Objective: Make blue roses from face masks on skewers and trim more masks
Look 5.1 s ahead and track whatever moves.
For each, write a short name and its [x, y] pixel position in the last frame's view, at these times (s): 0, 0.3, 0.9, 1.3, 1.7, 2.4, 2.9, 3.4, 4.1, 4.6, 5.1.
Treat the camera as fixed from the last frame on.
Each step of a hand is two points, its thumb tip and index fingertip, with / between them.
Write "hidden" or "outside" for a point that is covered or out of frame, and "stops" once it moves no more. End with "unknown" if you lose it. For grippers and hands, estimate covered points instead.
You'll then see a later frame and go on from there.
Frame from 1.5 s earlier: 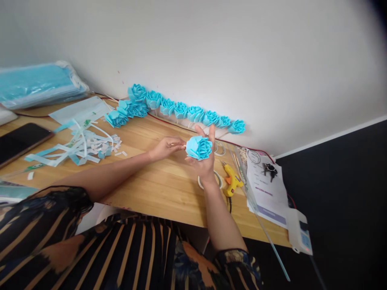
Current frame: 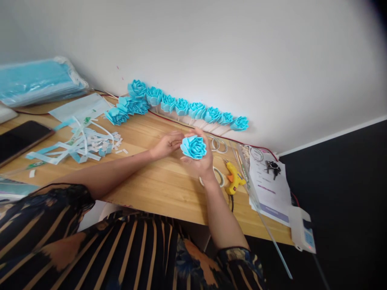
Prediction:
blue mask rose on skewer: [194, 147] [193, 150] [193, 146] [195, 146] [195, 143] [194, 146] [197, 142] [195, 144] [195, 146] [192, 144] [188, 140]
right hand: [180, 160]/[193, 130] [178, 155]/[186, 142] [180, 160]/[197, 125] [184, 149]/[190, 138] [183, 158]/[200, 124] [184, 149]/[192, 138] [184, 155]/[202, 125] [182, 152]/[193, 132] [183, 151]/[192, 137] [182, 153]/[193, 132] [176, 160]/[192, 128]

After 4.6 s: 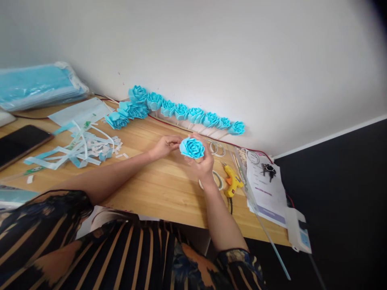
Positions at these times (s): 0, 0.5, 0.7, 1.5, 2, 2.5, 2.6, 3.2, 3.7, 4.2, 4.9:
blue mask rose on skewer: [192, 148] [188, 144] [189, 150] [190, 141] [155, 59] [120, 82] [119, 84] [116, 91] [121, 94] [127, 102] [133, 100]
left hand: [186, 146]/[185, 146] [184, 144]/[181, 145] [185, 147]/[183, 148] [183, 144]/[185, 143] [155, 88]/[158, 90] [110, 86]/[115, 88] [109, 88]/[115, 89] [106, 95]/[109, 97] [109, 96]/[113, 98] [114, 101]/[118, 102] [118, 99]/[119, 100]
right hand: [183, 157]/[193, 136] [177, 164]/[193, 133] [180, 166]/[200, 130] [181, 154]/[195, 134] [176, 154]/[172, 147] [169, 160]/[164, 155] stops

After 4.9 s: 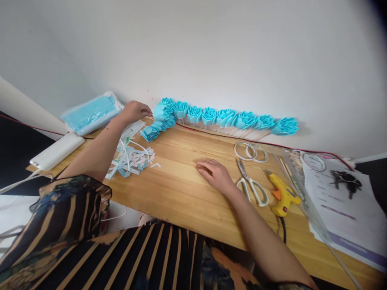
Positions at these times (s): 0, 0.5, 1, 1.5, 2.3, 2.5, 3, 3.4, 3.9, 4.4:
blue mask rose on skewer: [161, 112] [162, 113] [162, 113] [162, 111] [164, 112] [165, 111] [162, 114] [156, 110] [154, 110] [156, 114]

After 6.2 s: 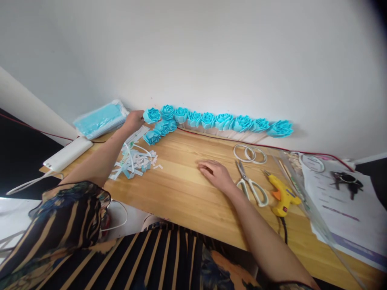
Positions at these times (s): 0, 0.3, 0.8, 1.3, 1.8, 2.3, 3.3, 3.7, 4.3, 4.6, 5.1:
blue mask rose on skewer: [152, 116] [158, 119] [158, 122] [154, 127] stops
trimmed light blue face mask: [138, 134] [138, 134] [138, 134] [138, 134] [138, 134] [126, 131] [205, 178] stops
white-handled scissors: [248, 183] [248, 183] [248, 183] [248, 183] [248, 183] [248, 183] [243, 185] [237, 188] [241, 188] stops
thin white tape roll: [244, 153] [244, 153] [244, 153] [244, 153] [244, 153] [244, 153] [244, 153] [244, 153] [249, 150] [255, 154] [256, 154]
left hand: [145, 120]/[147, 122] [149, 121]/[150, 123] [149, 121]/[150, 123] [146, 122]/[150, 118] [129, 126]/[127, 127] [122, 124]/[122, 126] [190, 163]/[192, 152] [207, 181]/[210, 179] [209, 177]/[210, 179] stops
right hand: [201, 169]/[196, 165] [201, 169]/[196, 166] [201, 169]/[196, 166] [201, 169]/[196, 165] [201, 169]/[196, 165] [201, 169]/[197, 165] [247, 184]/[246, 178] [241, 193]/[244, 183] [253, 159]/[252, 159] [257, 160]/[258, 162] [243, 155]/[243, 155]

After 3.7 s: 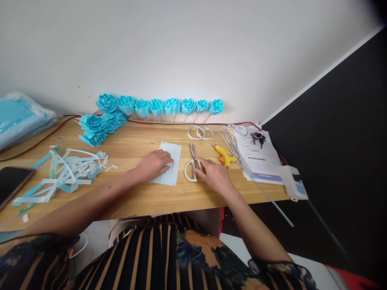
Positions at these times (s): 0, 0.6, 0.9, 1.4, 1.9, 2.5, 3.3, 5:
trimmed light blue face mask: [167, 164] [167, 163] [167, 163] [167, 163] [162, 172] stops
thin white tape roll: [196, 133] [199, 129] [204, 132] stops
left hand: [169, 165]/[172, 163] [169, 162]/[172, 163] [170, 161]/[172, 163] [170, 161]/[172, 163] [164, 154]/[164, 158] [102, 103]/[102, 112] [110, 112]/[99, 115] [89, 104]/[88, 106]
right hand: [198, 166]/[199, 157] [203, 136]/[203, 136] [206, 136]/[208, 138] [194, 134]/[195, 134] [164, 150]/[165, 152] [164, 154]/[164, 158] stops

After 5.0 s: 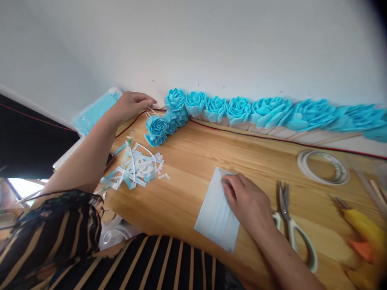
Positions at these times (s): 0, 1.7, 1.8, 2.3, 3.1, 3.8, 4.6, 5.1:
blue mask rose on skewer: [157, 126] [104, 105] [188, 154] [219, 187] stops
blue mask rose on skewer: [175, 99] [206, 113] [227, 154] [236, 173] hidden hidden hidden [219, 169]
blue mask rose on skewer: [171, 122] [171, 122] [171, 122] [171, 122] [171, 122] [169, 126] [166, 129] [166, 131]
left hand: [156, 103]/[156, 103] [136, 140]/[107, 83] [190, 175]/[197, 141] [155, 109]/[159, 110] [163, 120]/[160, 124] [161, 120]/[159, 125] [156, 123]/[155, 128] [150, 133]/[154, 135]
right hand: [225, 182]/[224, 183] [202, 116]/[203, 102] [224, 151]/[222, 139] [235, 171]/[227, 158] [180, 133]/[176, 118] [179, 122]/[177, 110] [175, 116]/[177, 106] [160, 135]/[161, 119]

